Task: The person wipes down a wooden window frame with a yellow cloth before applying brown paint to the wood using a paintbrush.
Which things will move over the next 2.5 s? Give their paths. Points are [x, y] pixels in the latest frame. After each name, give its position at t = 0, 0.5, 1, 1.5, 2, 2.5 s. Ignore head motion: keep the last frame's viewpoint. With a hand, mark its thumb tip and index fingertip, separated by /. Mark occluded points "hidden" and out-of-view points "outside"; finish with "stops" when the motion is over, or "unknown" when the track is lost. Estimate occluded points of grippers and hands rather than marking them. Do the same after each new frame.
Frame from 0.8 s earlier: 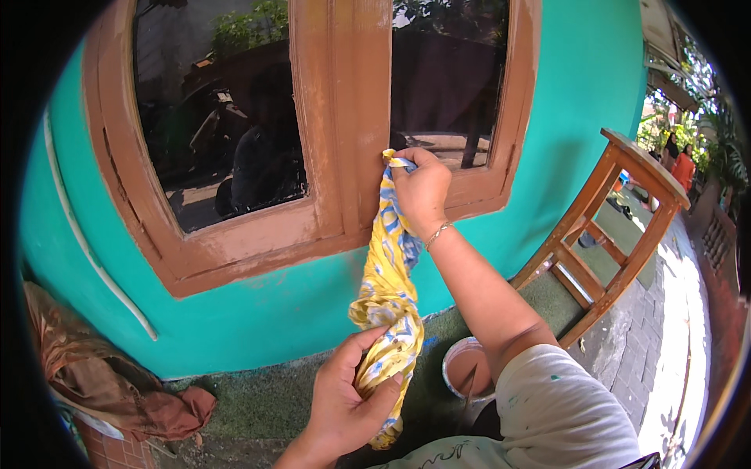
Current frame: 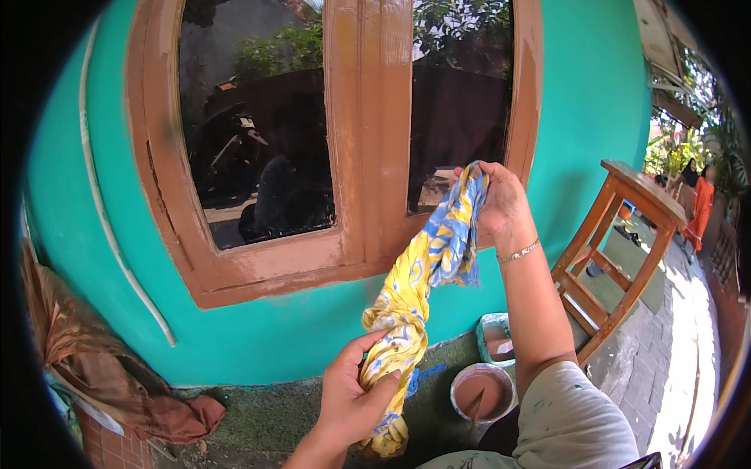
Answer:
yellow cloth with blue pattern: [406, 295] [414, 285] [451, 276] [471, 263] [463, 307] [450, 320]
left hand: [399, 374]/[388, 336] [412, 357]/[400, 319] [446, 350]/[435, 313] [467, 343]/[458, 308] [451, 364]/[442, 327] [440, 377]/[432, 335]
right hand: [478, 163]/[473, 166] [434, 152]/[421, 133] [494, 162]/[487, 134] [507, 140]/[507, 113] [502, 205]/[497, 184] [482, 215]/[482, 213]

